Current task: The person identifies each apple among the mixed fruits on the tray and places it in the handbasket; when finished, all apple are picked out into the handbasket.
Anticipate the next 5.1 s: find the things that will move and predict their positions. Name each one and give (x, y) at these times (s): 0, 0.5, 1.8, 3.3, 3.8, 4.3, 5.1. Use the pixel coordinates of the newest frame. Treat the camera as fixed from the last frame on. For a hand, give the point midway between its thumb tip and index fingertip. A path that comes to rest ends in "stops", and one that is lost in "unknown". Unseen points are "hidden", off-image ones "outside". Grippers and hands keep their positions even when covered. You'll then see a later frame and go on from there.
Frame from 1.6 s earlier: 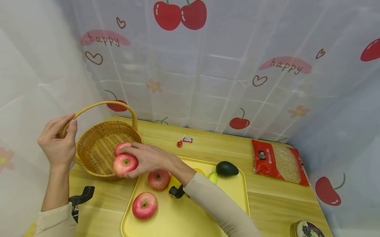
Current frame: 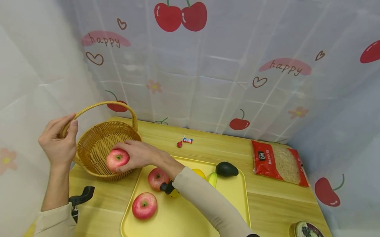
red apple: (118, 161) (118, 159) (121, 154) (124, 152) stops
right hand: (116, 160) (117, 158) (120, 153) (122, 151) (124, 150) stops

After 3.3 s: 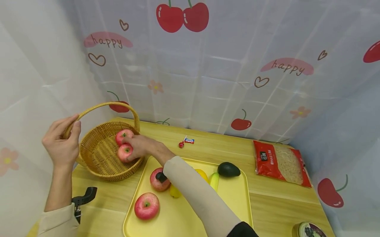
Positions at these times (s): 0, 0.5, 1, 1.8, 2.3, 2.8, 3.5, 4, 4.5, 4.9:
right hand: (124, 151) (126, 150) (126, 150) (127, 149) (127, 146) (129, 159) (151, 176) (158, 176) (158, 179) (159, 180)

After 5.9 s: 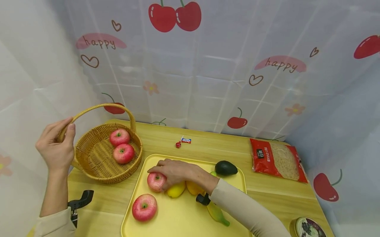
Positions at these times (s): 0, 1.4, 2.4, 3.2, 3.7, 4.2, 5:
red apple: (156, 181) (155, 182) (153, 175) (149, 171) (145, 170) (137, 168) (126, 167)
right hand: (156, 182) (155, 182) (151, 176) (147, 171) (142, 171) (136, 169) (125, 166)

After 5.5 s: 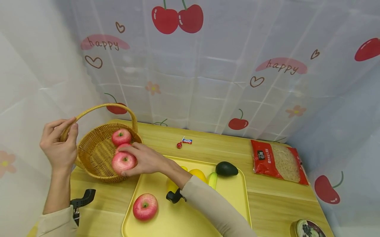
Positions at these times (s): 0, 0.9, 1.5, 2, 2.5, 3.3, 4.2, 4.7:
red apple: (124, 163) (120, 162) (119, 163) (118, 163) (117, 164) (119, 161) (122, 157) (123, 155)
right hand: (121, 163) (118, 161) (117, 162) (116, 162) (116, 163) (118, 160) (121, 156) (122, 153)

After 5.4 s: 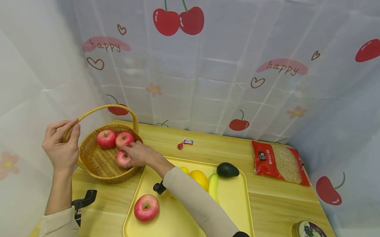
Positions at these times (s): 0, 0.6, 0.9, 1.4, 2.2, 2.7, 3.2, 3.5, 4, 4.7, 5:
right hand: (124, 157) (124, 156) (124, 156) (123, 155) (125, 163) (135, 184) (144, 204) (145, 209) stops

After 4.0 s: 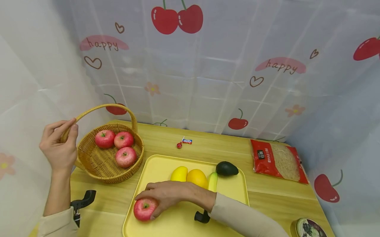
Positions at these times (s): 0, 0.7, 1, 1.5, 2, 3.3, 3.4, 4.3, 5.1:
red apple: (145, 209) (145, 209) (145, 209) (145, 209) (144, 211) (139, 202) (138, 200) (133, 187) (124, 173)
right hand: (144, 210) (143, 211) (144, 211) (143, 210) (143, 213) (137, 203) (136, 202) (131, 187) (121, 172)

